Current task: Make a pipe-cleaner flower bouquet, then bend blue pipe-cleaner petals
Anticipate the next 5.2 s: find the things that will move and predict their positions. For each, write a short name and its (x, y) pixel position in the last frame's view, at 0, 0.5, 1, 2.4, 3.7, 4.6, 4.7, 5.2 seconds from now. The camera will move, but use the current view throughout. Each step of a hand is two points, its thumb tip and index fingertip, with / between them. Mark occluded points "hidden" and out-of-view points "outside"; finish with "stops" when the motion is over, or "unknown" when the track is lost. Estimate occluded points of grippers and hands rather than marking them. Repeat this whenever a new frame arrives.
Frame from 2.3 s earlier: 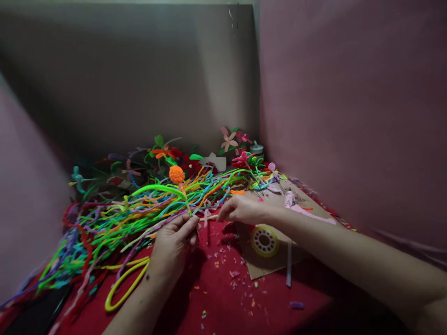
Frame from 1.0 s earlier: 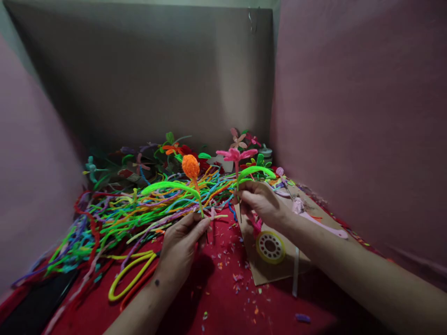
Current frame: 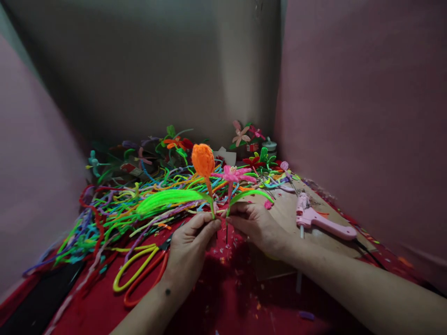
orange pipe-cleaner tulip: (204, 164) (207, 165) (215, 169) (223, 167) (201, 157) (210, 163) (213, 163) (214, 166)
pink pipe-cleaner flower: (232, 178) (232, 183) (235, 189) (239, 182) (210, 171) (216, 181) (217, 182) (222, 184)
left hand: (222, 222)/(220, 229) (223, 221)/(221, 232) (225, 226)/(226, 235) (230, 228)/(228, 244) (218, 221)/(219, 236) (222, 229)/(223, 242) (223, 229)/(225, 241) (230, 235)/(230, 246)
right hand: (225, 220)/(223, 223) (224, 222)/(217, 223) (226, 223)/(218, 224) (225, 224)/(219, 225) (230, 203)/(229, 206) (216, 223)/(216, 221) (216, 223)/(216, 223) (217, 226)/(223, 233)

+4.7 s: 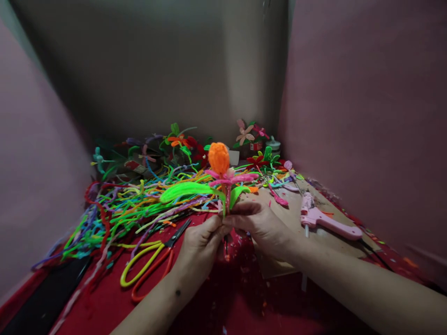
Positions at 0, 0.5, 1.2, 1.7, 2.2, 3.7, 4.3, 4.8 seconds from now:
orange pipe-cleaner tulip: (219, 161) (221, 164) (203, 157) (191, 155) (193, 159) (197, 164) (197, 165) (202, 168)
pink pipe-cleaner flower: (230, 180) (232, 183) (217, 175) (205, 170) (206, 172) (214, 174) (213, 176) (225, 176)
red pipe-cleaner flower: (256, 161) (256, 161) (258, 161) (280, 131) (245, 182) (234, 182) (248, 183) (247, 188)
left hand: (230, 226)/(231, 238) (237, 232)/(236, 243) (227, 225)/(219, 241) (222, 215)/(223, 231) (225, 215)/(222, 228) (231, 222)/(228, 235) (234, 223)/(236, 233) (236, 226)/(233, 235)
right hand: (225, 220)/(223, 220) (226, 223)/(231, 230) (264, 180)/(263, 176) (275, 154)/(273, 159) (231, 212)/(238, 208) (231, 211)/(228, 218) (236, 210)/(235, 220) (234, 214)/(233, 224)

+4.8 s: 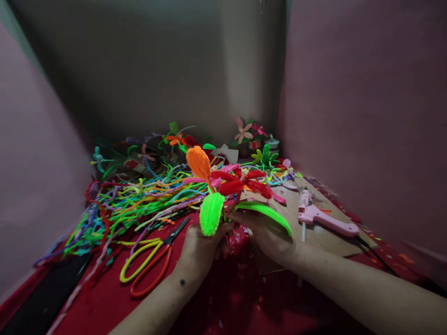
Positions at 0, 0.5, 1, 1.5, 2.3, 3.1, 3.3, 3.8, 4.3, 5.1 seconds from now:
orange pipe-cleaner tulip: (199, 166) (201, 165) (197, 170) (211, 164) (230, 155) (217, 150) (219, 152) (222, 151) (226, 149) (219, 147)
pink pipe-cleaner flower: (222, 174) (223, 174) (220, 173) (220, 176) (226, 173) (211, 165) (212, 167) (214, 167) hidden hidden
red pipe-cleaner flower: (241, 185) (243, 184) (243, 185) (250, 181) (262, 178) (245, 165) (248, 168) (250, 168) (256, 168) (249, 167)
left hand: (233, 223)/(230, 232) (235, 226)/(231, 235) (231, 230)/(231, 241) (236, 226)/(232, 247) (244, 223)/(240, 239) (243, 213)/(241, 222) (244, 216)/(243, 228) (246, 219)/(244, 234) (252, 224)/(249, 239) (244, 219)/(241, 233)
right hand: (230, 211)/(229, 221) (228, 215)/(226, 225) (225, 225)/(227, 237) (231, 224)/(231, 235) (236, 214)/(229, 217) (244, 216)/(242, 214) (242, 214)/(244, 217) (246, 211)/(247, 218) (249, 213)/(251, 215) (254, 222)/(250, 211)

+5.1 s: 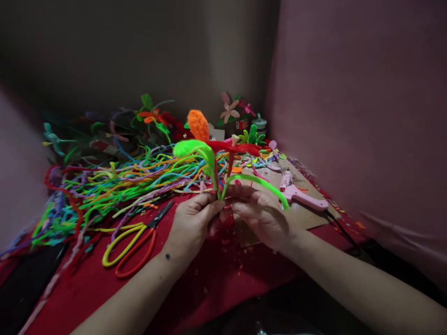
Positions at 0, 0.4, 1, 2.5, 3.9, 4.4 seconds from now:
orange pipe-cleaner tulip: (198, 128) (193, 130) (182, 132) (177, 134) (177, 142) (177, 139)
pink pipe-cleaner flower: hidden (183, 149) hidden (174, 153) hidden hidden
red pipe-cleaner flower: (233, 150) (227, 151) (216, 145) (207, 147) (203, 148) (200, 144)
yellow tape roll: hidden (255, 215) (253, 200) (227, 200) (232, 199) (234, 198)
left hand: (226, 203)/(223, 216) (221, 200)/(218, 210) (222, 198)/(219, 206) (211, 193)/(211, 200) (212, 193)/(216, 195) (214, 193)/(213, 196)
right hand: (235, 205)/(232, 195) (257, 225)/(245, 205) (244, 208)/(242, 177) (218, 215)/(218, 181) (222, 209)/(221, 181) (225, 206)/(224, 179)

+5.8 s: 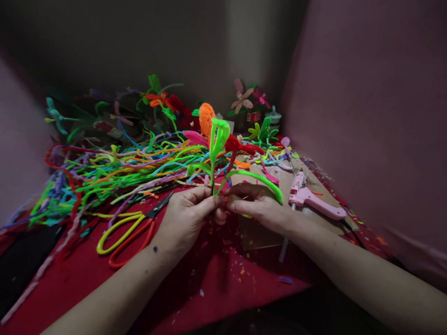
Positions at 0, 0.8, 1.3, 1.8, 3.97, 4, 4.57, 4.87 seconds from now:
orange pipe-cleaner tulip: (207, 121) (219, 121) (217, 117) (227, 113) (270, 129) (271, 130) (266, 129) (284, 139)
pink pipe-cleaner flower: (196, 139) (206, 140) (205, 141) hidden (246, 136) (246, 136) (260, 146) (269, 151)
red pipe-cleaner flower: (235, 147) (250, 150) (251, 148) (259, 149) (271, 156) (271, 156) (259, 145) (248, 139)
yellow tape roll: (244, 210) hidden hidden hidden (249, 208) (249, 208) (251, 205) (252, 203)
left hand: (224, 197)/(225, 209) (234, 203)/(234, 210) (236, 204)/(237, 211) (236, 208)/(235, 217) (232, 204)/(237, 195) (231, 203)/(238, 196) (231, 198)/(229, 196) (234, 201)/(234, 197)
right hand: (227, 204)/(221, 204) (231, 193)/(232, 200) (231, 197)/(225, 201) (232, 196)/(225, 202) unknown

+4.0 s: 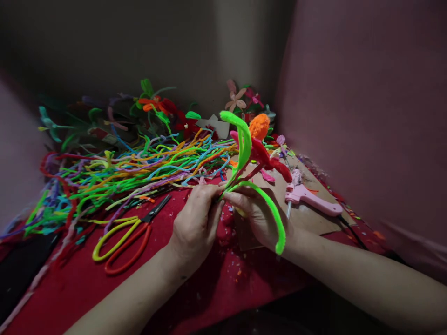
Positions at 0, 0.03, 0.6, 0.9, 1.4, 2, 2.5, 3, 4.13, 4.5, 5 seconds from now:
orange pipe-cleaner tulip: (259, 128) (260, 129) (254, 128) (273, 138) (270, 140) (268, 142) (261, 138) (248, 116) (217, 117) (226, 123) (225, 123)
pink pipe-cleaner flower: (236, 137) (236, 137) (250, 145) (258, 150) (262, 147) (252, 154) (237, 149) (225, 142) (203, 137) (215, 141) (228, 146)
red pipe-cleaner flower: (261, 155) (261, 155) (249, 145) (237, 139) (240, 138) (232, 144) (217, 138) (251, 146) (240, 144) (237, 143) (204, 150)
left hand: (225, 205)/(229, 196) (224, 205)/(230, 197) (223, 199)/(220, 198) (226, 202)/(226, 198) (213, 189)/(227, 189) (225, 205)/(225, 205) (224, 201)/(227, 208) (228, 206)/(226, 218) (228, 205)/(228, 219) (229, 210)/(234, 224) (224, 204)/(225, 207)

